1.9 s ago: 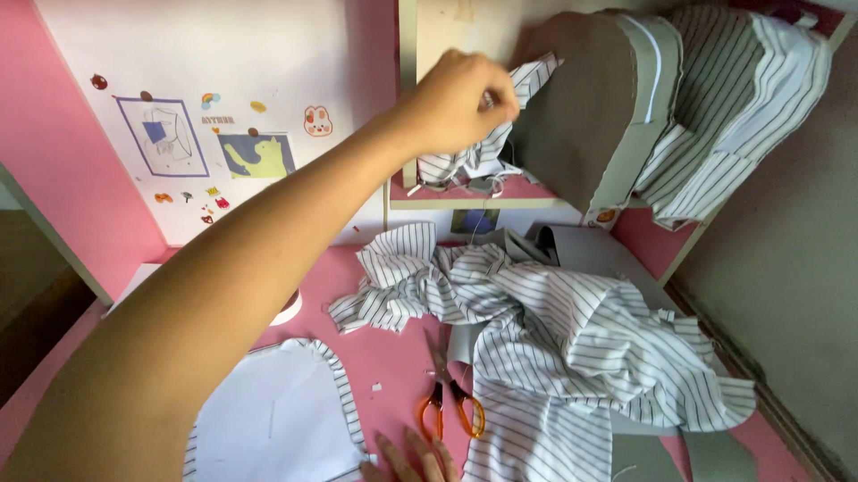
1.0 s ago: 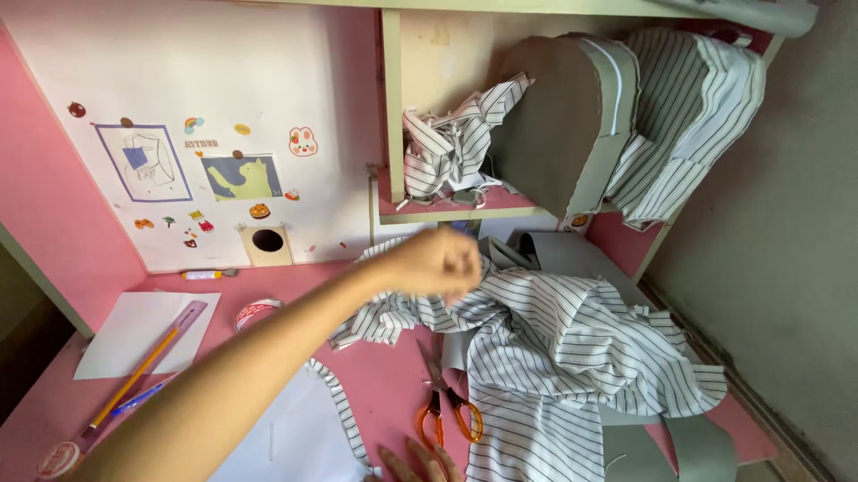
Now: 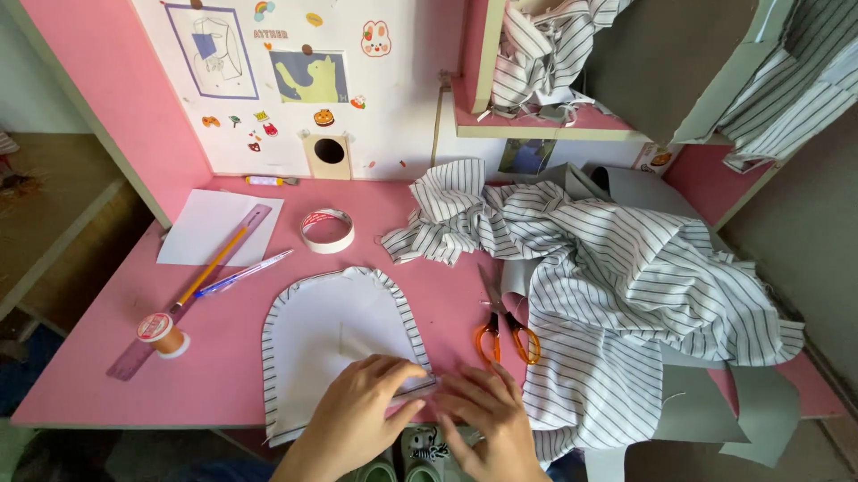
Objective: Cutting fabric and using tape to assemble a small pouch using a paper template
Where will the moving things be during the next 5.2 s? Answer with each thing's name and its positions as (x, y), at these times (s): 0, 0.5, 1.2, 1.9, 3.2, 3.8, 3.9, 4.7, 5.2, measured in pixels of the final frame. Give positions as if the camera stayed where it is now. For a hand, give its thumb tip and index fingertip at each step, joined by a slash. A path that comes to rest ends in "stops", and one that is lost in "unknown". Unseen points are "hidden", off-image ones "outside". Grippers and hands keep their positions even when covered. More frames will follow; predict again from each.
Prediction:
left hand: (418, 404)/(421, 378) (413, 406)/(405, 380) (407, 408)/(404, 385) (429, 384)/(424, 392) (410, 380)/(416, 387) (416, 376)/(417, 382) (419, 376)/(420, 381) (422, 367)/(418, 363) (425, 381)/(416, 380)
right hand: (437, 414)/(431, 397) (452, 377)/(424, 382) (421, 378)/(415, 379) (452, 397)/(443, 376) (449, 407)/(434, 392) (446, 414)/(432, 391) (442, 415)/(432, 391) (441, 413)/(435, 395) (435, 422)/(429, 382)

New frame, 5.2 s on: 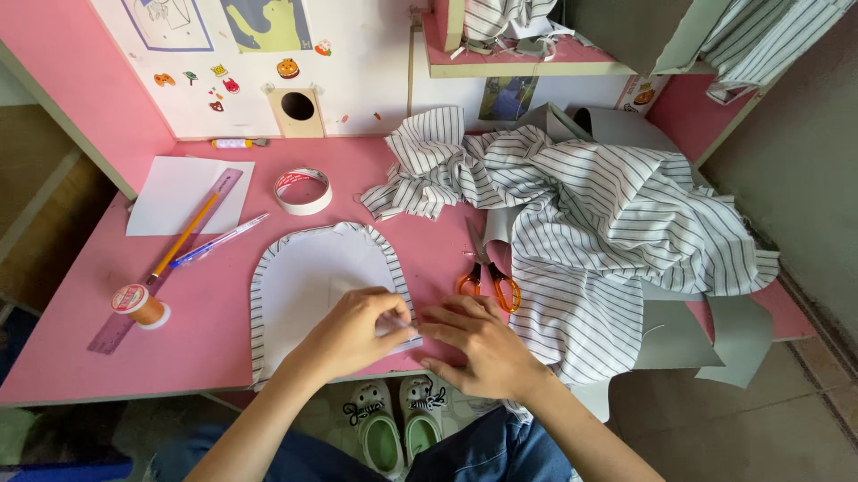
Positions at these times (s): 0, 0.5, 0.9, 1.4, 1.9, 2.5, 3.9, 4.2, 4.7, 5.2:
striped fabric panel with white paper template: (327, 296) (331, 298) (329, 298) (327, 301) (328, 301) (319, 301) (301, 315) (299, 311) (298, 297) (297, 307)
left hand: (410, 329)/(402, 329) (400, 338)/(395, 349) (404, 355)/(396, 331) (401, 358)/(395, 336) (398, 336)/(396, 344) (398, 333)/(398, 334) (376, 340)/(350, 344) (381, 329)/(349, 322) (382, 327)/(363, 337) (370, 333)/(337, 327)
right hand: (421, 366)/(414, 330) (426, 367)/(419, 335) (412, 326)/(400, 317) (410, 324)/(404, 329) (417, 358)/(409, 338) (411, 330)/(413, 327) (390, 395)/(401, 328) (396, 397)/(401, 332) (376, 396)/(396, 322) (355, 395)/(389, 318)

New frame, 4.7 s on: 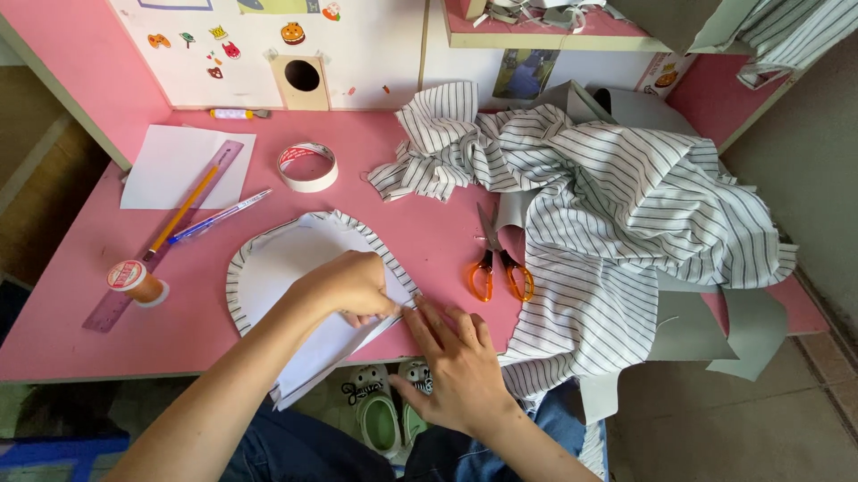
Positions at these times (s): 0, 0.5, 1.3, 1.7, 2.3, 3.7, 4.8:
left hand: (396, 312)/(376, 321) (382, 317)/(350, 310) (375, 326)/(371, 330) (371, 307)/(362, 288) (362, 310)/(330, 326) (335, 323)/(316, 320) (331, 343)/(316, 343)
right hand: (389, 382)/(411, 307) (367, 381)/(404, 302) (363, 387)/(389, 319) (356, 392)/(384, 309) (341, 393)/(384, 310) (324, 387)/(351, 325) (345, 371)/(377, 278)

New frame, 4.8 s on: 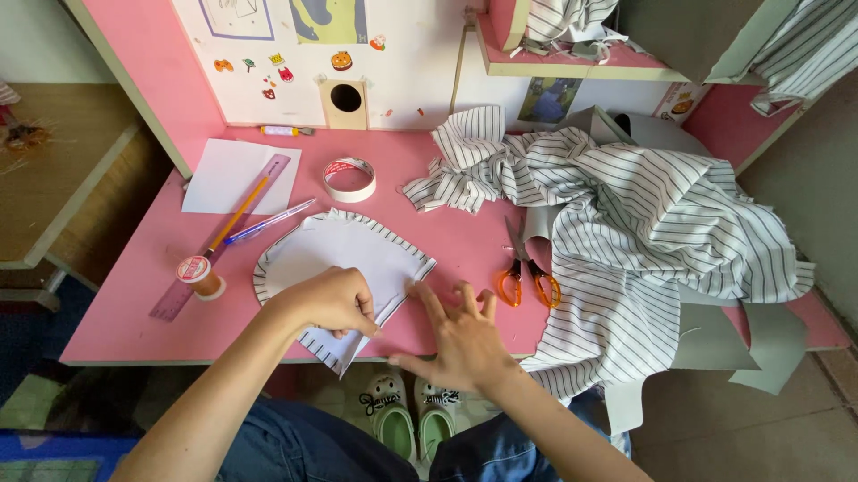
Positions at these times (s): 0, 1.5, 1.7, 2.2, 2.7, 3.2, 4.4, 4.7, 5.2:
striped fabric panel with white paper template: (343, 272) (387, 271) (387, 272) (386, 272) (385, 272) (385, 271) (380, 271) (373, 266) (369, 266)
left hand: (374, 335)/(362, 334) (382, 323)/(370, 336) (381, 324)/(376, 333) (367, 338)/(356, 348) (374, 331)/(352, 342) (368, 331)/(340, 333) (359, 340)/(339, 341) (366, 332)/(337, 326) (358, 335)/(342, 356)
right hand: (389, 360)/(417, 278) (382, 392)/(396, 323) (385, 392)/(390, 320) (378, 399)/(401, 317) (362, 411)/(381, 334) (363, 405)/(380, 335) (367, 394)/(376, 335) (385, 373)/(385, 324) (364, 386)/(373, 337)

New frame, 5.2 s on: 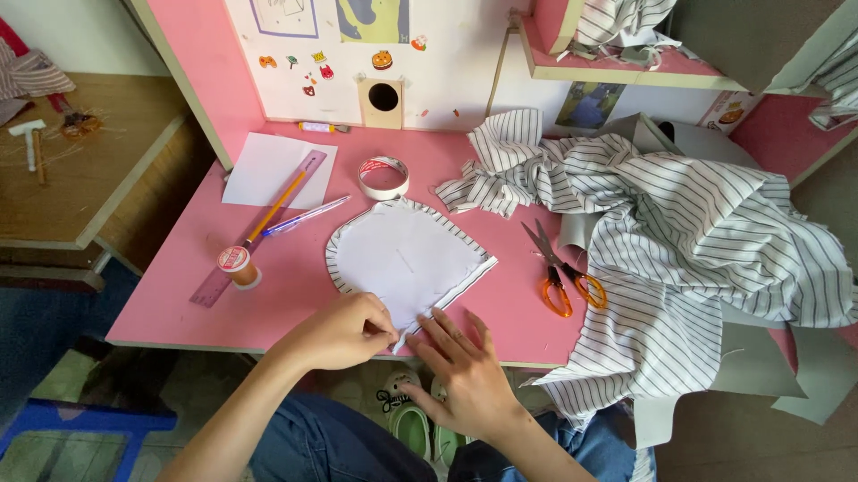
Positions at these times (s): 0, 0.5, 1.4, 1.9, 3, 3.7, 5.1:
left hand: (392, 335)/(375, 355) (382, 349)/(393, 350) (377, 345)/(387, 335) (381, 344)/(392, 349) (382, 335)/(374, 347) (382, 330)/(376, 350) (390, 342)/(389, 344)
right hand: (397, 387)/(408, 337) (414, 341)/(406, 316) (416, 338)/(399, 330) (412, 336)/(405, 339) (392, 382)/(395, 340) (385, 380)/(384, 345) (398, 388)/(406, 345)

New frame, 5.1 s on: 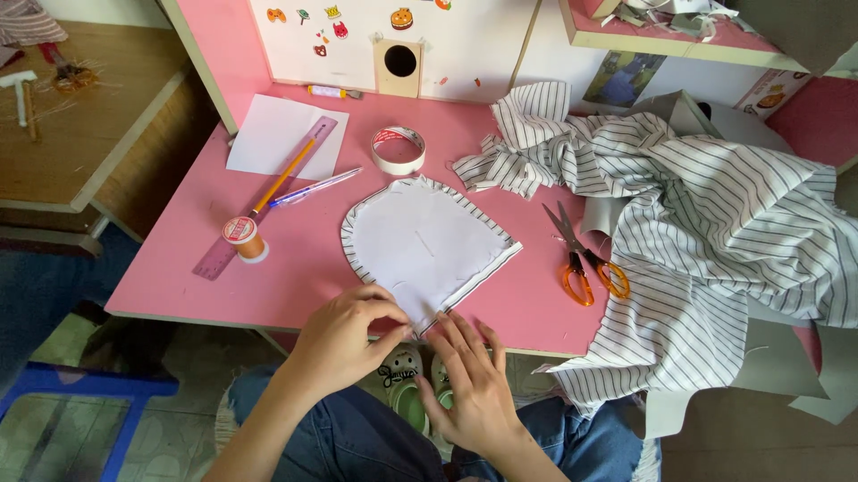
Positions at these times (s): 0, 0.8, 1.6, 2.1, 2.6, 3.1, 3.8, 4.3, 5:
striped fabric panel with white paper template: (425, 246) (416, 239) (428, 271) (472, 287) (456, 296) stops
left hand: (409, 327)/(406, 329) (432, 316)/(395, 308) (418, 336)/(414, 345) (357, 289)/(342, 227) (363, 267)/(384, 262) (399, 281)/(403, 247) (406, 332)/(403, 335) (407, 335)/(399, 333) (257, 389)/(267, 377)
right hand: (416, 376)/(427, 332) (417, 365)/(425, 326) (442, 369)/(435, 353) (616, 264)/(617, 256) (551, 290)/(542, 280) (542, 306)/(568, 262) (470, 370)/(464, 310) (476, 365)/(467, 312) (468, 362)/(462, 315)

